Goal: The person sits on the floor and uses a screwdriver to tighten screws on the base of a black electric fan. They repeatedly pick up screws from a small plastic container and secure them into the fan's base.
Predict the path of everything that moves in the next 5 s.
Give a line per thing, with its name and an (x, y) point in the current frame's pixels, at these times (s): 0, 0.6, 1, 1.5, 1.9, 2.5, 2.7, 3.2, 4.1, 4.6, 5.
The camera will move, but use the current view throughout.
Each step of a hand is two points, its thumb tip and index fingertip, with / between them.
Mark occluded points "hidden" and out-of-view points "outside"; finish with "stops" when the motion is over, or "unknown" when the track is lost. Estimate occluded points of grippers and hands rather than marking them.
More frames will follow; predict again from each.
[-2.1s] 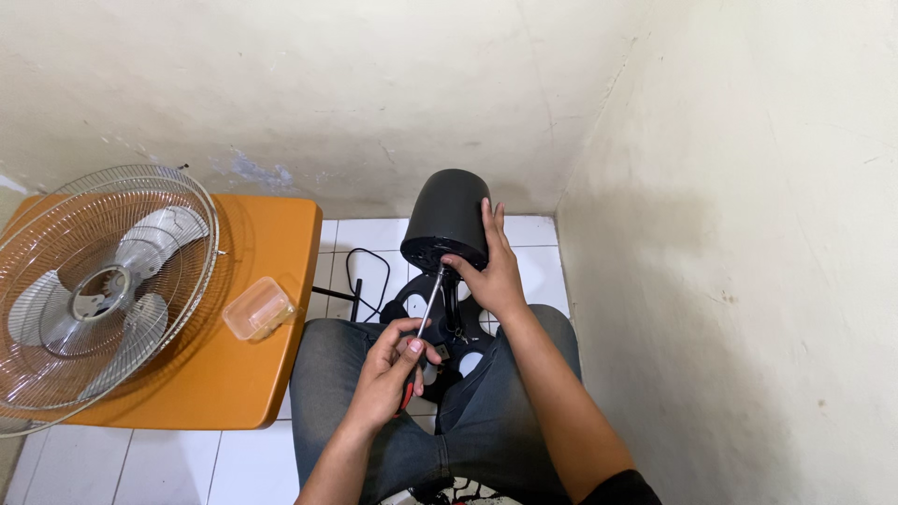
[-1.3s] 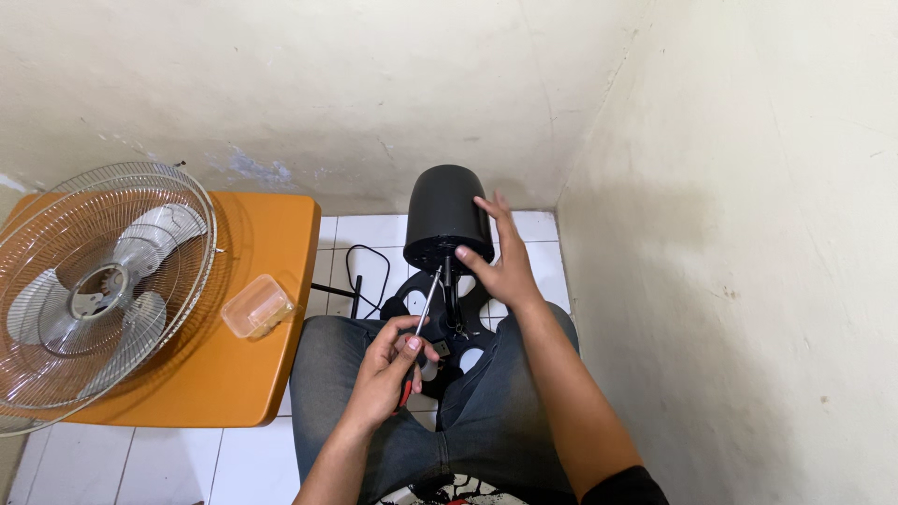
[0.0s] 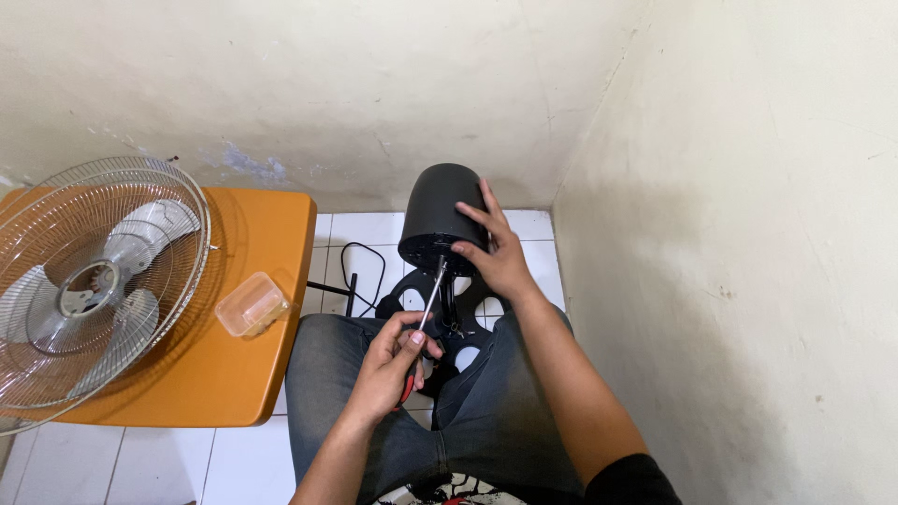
red and black screwdriver: (420, 334) (418, 334) (422, 330) (423, 331) (411, 330) (399, 327) (401, 326) (405, 332) stops
left hand: (421, 332)/(432, 320) (420, 334)/(430, 322) (424, 330)/(432, 317) (424, 333)/(432, 316) (419, 334)/(425, 316) (408, 329)/(412, 311) (410, 328)/(414, 310) (414, 333)/(420, 316) (408, 335)/(414, 317) (411, 334)/(417, 316) (415, 335)/(422, 318)
right hand: (452, 248)/(459, 203) (434, 255)/(484, 191) (434, 254)/(475, 198) (467, 249)/(484, 205) (472, 256)/(490, 227) (469, 272)/(472, 265) (469, 274)/(476, 277) (490, 263)/(494, 228) (445, 255)/(438, 236) (440, 255)/(433, 243) (458, 236)/(451, 221)

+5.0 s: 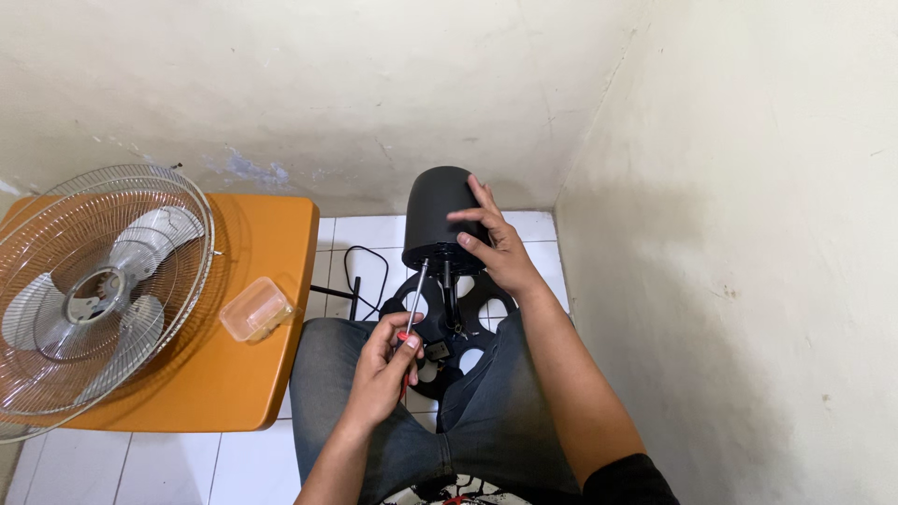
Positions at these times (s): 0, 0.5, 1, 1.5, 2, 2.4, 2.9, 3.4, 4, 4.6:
red and black screwdriver: (407, 334) (423, 335) (427, 332) (426, 332) (424, 333) (426, 328) (428, 327) (427, 325) (421, 318) (409, 305)
left hand: (416, 337)/(423, 320) (433, 341)/(434, 319) (437, 337)/(440, 317) (436, 334)/(435, 314) (435, 334)/(435, 315) (434, 332)/(434, 312) (436, 329)/(436, 311) (436, 326)/(436, 308) (432, 322)/(430, 302) (407, 320)/(408, 282)
right hand: (458, 237)/(450, 222) (458, 240)/(445, 225) (464, 233)/(449, 220) (458, 251)/(445, 219) (460, 267)/(467, 200) (464, 264)/(479, 200) (464, 265)/(481, 202) (464, 265)/(482, 202) (458, 259)/(478, 204) (458, 259)/(455, 220)

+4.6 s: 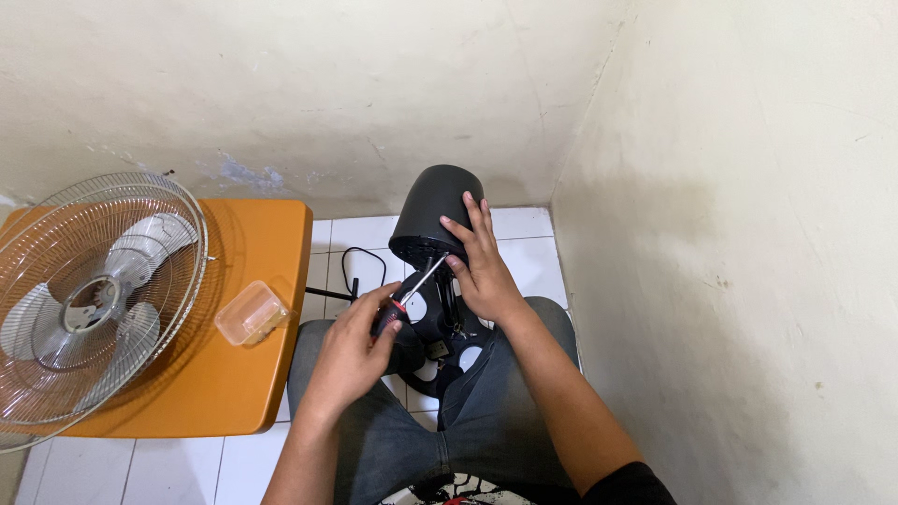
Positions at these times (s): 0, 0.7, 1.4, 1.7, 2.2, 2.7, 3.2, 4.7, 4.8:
left hand: (397, 321)/(398, 283) (383, 324)/(371, 309) (383, 327)/(377, 313) (390, 335)/(374, 316) (382, 336)/(368, 317) (375, 334)/(365, 318) (379, 333)/(379, 318) (391, 340)/(373, 321) (387, 338)/(373, 320)

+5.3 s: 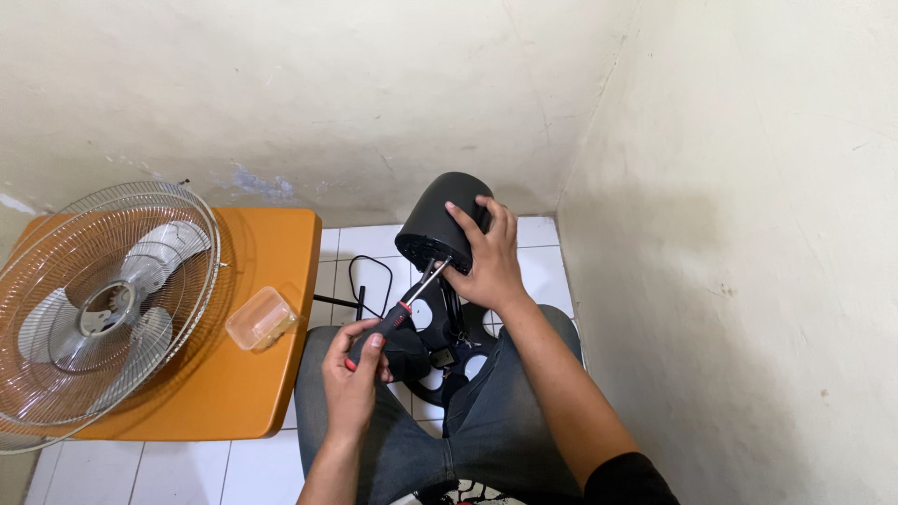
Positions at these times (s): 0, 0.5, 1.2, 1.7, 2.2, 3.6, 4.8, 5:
red and black screwdriver: (404, 307) (406, 308) (403, 309) (405, 310) (426, 328) (412, 320) (415, 317) (411, 309)
left hand: (376, 335)/(379, 323) (393, 346)/(393, 327) (389, 341)/(379, 321) (377, 341)/(382, 326) (405, 345)/(410, 333) (400, 349)/(402, 337) (397, 345)/(397, 331) (397, 349)/(389, 327)

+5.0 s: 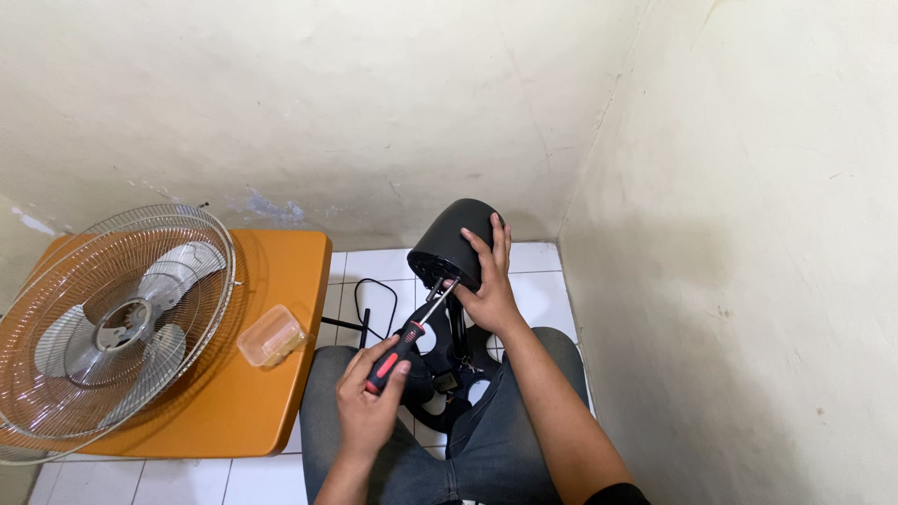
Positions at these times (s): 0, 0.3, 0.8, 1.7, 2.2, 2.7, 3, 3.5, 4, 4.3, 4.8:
left hand: (403, 364)/(395, 343) (386, 354)/(390, 340) (394, 359)/(387, 341) (386, 353)/(383, 342) (377, 351)/(391, 340) (404, 359)/(399, 338) (389, 348)/(386, 336) (398, 354)/(385, 335) (389, 346)/(396, 337) (405, 351)/(398, 332) (409, 357)/(401, 331)

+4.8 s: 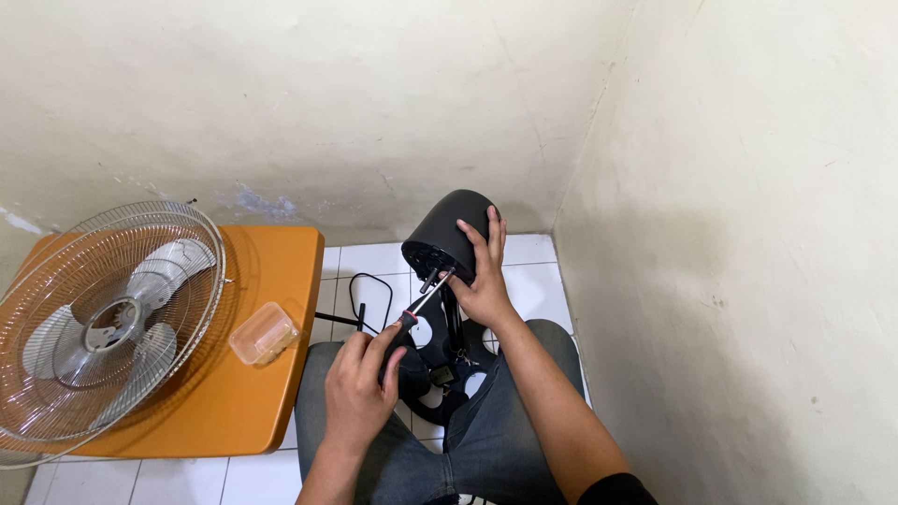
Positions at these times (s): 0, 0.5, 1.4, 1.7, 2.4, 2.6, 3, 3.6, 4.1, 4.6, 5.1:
left hand: (403, 352)/(394, 326) (388, 339)/(395, 330) (403, 348)/(391, 327) (395, 341)/(399, 331) (402, 347)/(403, 321) (402, 336)/(402, 309) (407, 342)/(415, 311) (393, 348)/(387, 332) (402, 351)/(390, 328) (385, 351)/(383, 335) (392, 354)/(390, 341)
right hand: (442, 275)/(459, 222) (441, 277)/(457, 224) (442, 277)/(456, 225) (441, 276)/(457, 225) (442, 276)/(457, 226) (443, 276)/(458, 225) (445, 278)/(457, 224) (441, 294)/(453, 227) (440, 292)/(456, 225) (467, 283)/(457, 229) (436, 266)/(417, 237)

